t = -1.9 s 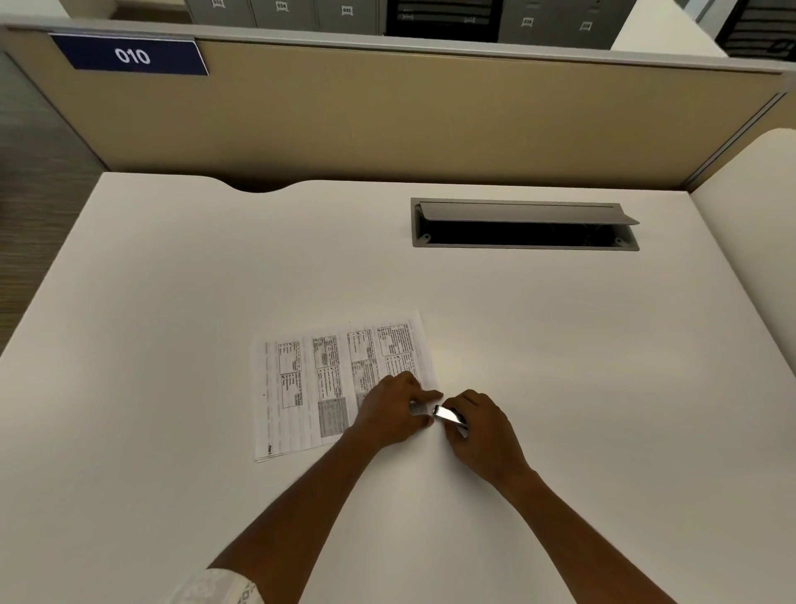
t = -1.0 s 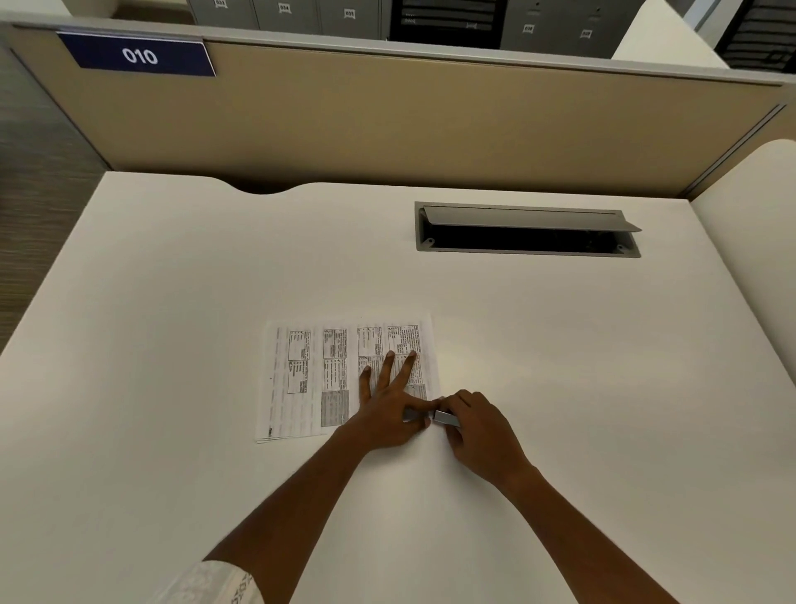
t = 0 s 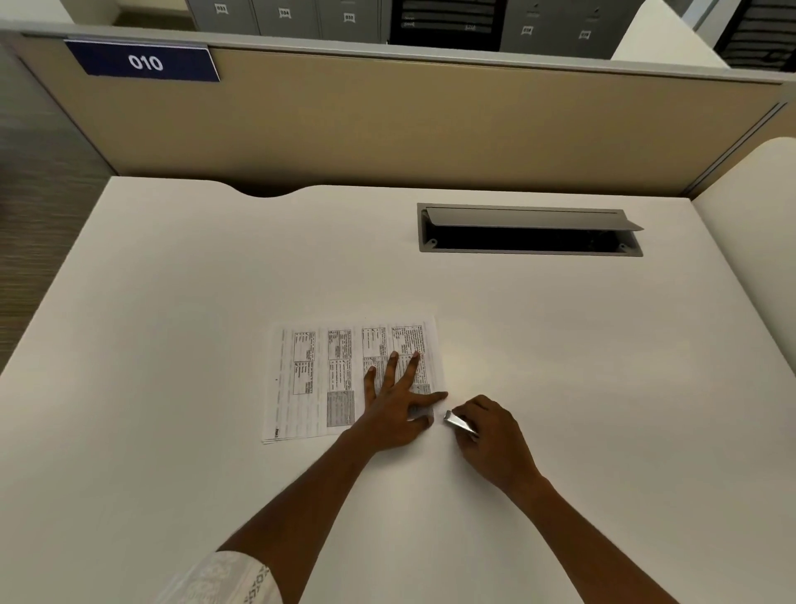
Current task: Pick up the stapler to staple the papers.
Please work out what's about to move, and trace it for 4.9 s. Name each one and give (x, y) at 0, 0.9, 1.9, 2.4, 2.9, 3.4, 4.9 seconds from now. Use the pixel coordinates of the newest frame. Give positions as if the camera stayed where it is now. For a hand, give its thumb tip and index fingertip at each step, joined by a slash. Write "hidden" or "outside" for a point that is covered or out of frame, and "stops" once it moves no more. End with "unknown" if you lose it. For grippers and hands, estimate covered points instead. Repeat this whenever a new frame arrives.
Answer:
small metal stapler: (461, 425) (463, 417) (452, 420) (454, 420) (478, 405) (483, 353) (493, 309)
left hand: (432, 414)/(444, 391) (435, 415)/(445, 396) (436, 412)/(447, 395) (436, 416)/(447, 396) (443, 414)/(447, 398) (444, 409)/(447, 399) (442, 413)/(427, 358)
right hand: (460, 428)/(453, 418) (445, 416)/(449, 412) (456, 427)/(445, 416) (455, 426)/(447, 419) (475, 407)/(469, 396) (477, 357)/(474, 351) (504, 330)/(493, 318)

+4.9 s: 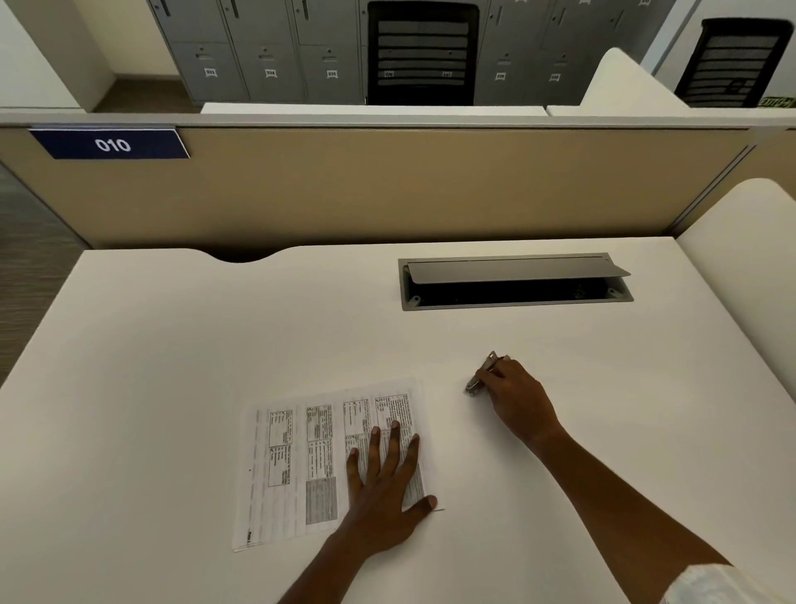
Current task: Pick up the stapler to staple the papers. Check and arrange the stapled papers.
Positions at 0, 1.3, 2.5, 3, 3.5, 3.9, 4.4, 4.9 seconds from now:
stack of printed papers: (333, 463) (336, 464) (341, 467) (339, 471) (310, 501) (389, 440) (378, 455) (340, 463)
left hand: (434, 497)/(414, 434) (427, 481)/(412, 429) (411, 498)/(393, 438) (427, 512)/(396, 443) (403, 461)/(408, 435) (338, 392)/(358, 389) (240, 371)/(270, 358) (241, 364)/(266, 361)
right hand: (496, 393)/(484, 381) (467, 420)/(477, 408) (430, 462)/(436, 470) (432, 470)/(437, 459) (444, 435)/(442, 426) (468, 402)/(471, 370) (463, 394)/(458, 362) (459, 376)/(499, 330)

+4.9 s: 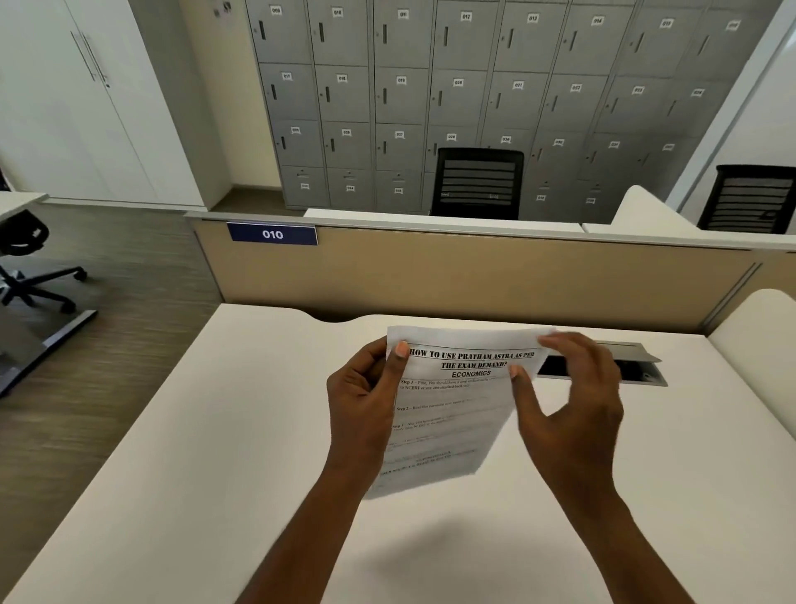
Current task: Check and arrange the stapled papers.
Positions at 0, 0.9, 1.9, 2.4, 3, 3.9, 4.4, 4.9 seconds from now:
stack of printed papers: (448, 408) (451, 430) (455, 436) (460, 446) (456, 441) (461, 429) (461, 401) (450, 444)
left hand: (402, 343)/(414, 343) (427, 351)/(443, 348) (447, 364)/(458, 344) (453, 368)/(464, 350) (452, 365)/(462, 359) (441, 349)/(453, 342) (451, 364)/(448, 340) (457, 355)/(462, 353)
right hand: (519, 366)/(542, 340) (454, 338)/(451, 336) (471, 372)/(465, 342) (474, 362)/(474, 341) (480, 371)/(482, 346) (486, 351)/(488, 354) (464, 355)/(462, 360) (461, 359)/(472, 382)

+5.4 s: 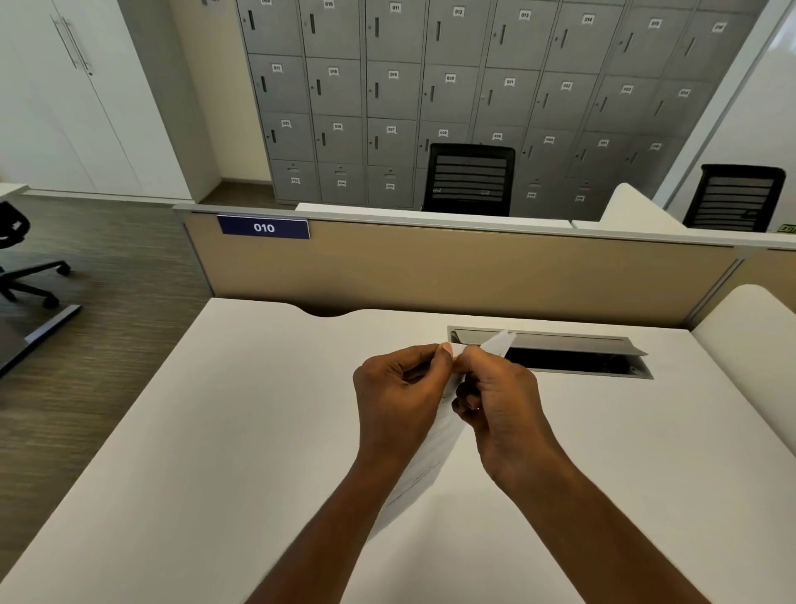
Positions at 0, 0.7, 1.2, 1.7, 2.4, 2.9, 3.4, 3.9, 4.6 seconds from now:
stack of printed papers: (440, 433) (446, 435) (449, 423) (453, 435) (459, 429) (458, 434) (458, 426) (465, 427) (459, 424)
left hand: (442, 346)/(451, 346) (441, 355)/(450, 345) (447, 353)/(454, 341) (455, 354)/(460, 343) (455, 352)/(463, 345) (461, 352)/(465, 343) (461, 346)/(467, 347) (469, 351)/(470, 340) (461, 350)/(464, 327)
right hand: (454, 363)/(455, 373) (456, 359)/(462, 350) (473, 357)/(470, 334) (474, 361)/(477, 334) (485, 348)/(483, 335) (487, 349)/(489, 340) (479, 351)/(485, 346) (480, 366)/(485, 342) (484, 331)/(476, 338)

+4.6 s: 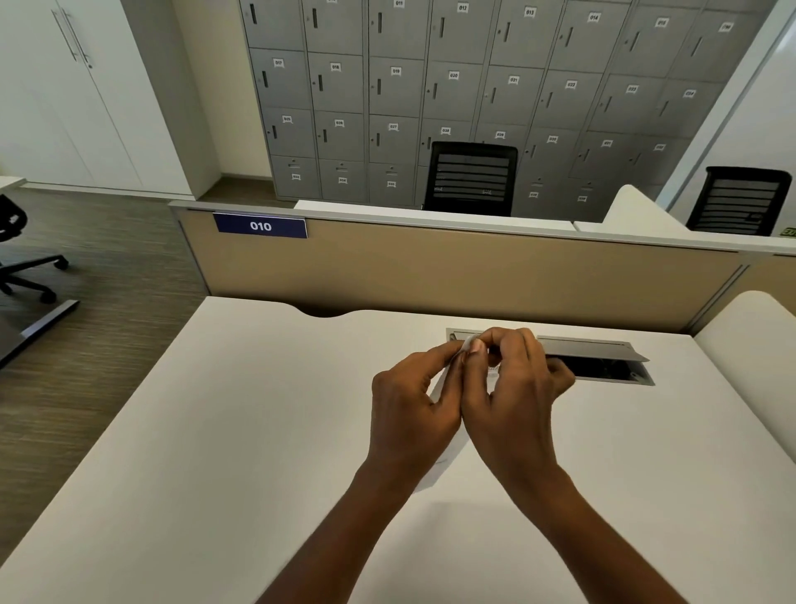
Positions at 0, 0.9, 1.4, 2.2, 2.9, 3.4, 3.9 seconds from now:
stack of printed papers: (455, 438) (444, 399) (402, 392) (382, 380) (381, 401) (279, 383) (199, 377)
left hand: (459, 360)/(462, 337) (421, 349)/(425, 330) (353, 320)/(358, 307) (332, 370)/(343, 349) (329, 374)/(336, 362) (236, 370)/(247, 359) (161, 362)/(176, 352)
right hand: (483, 342)/(475, 348) (454, 345)/(443, 361) (488, 358)/(477, 358) (452, 353)/(444, 361) (443, 359)/(438, 366) (340, 334)/(330, 333) (151, 326)/(158, 326)

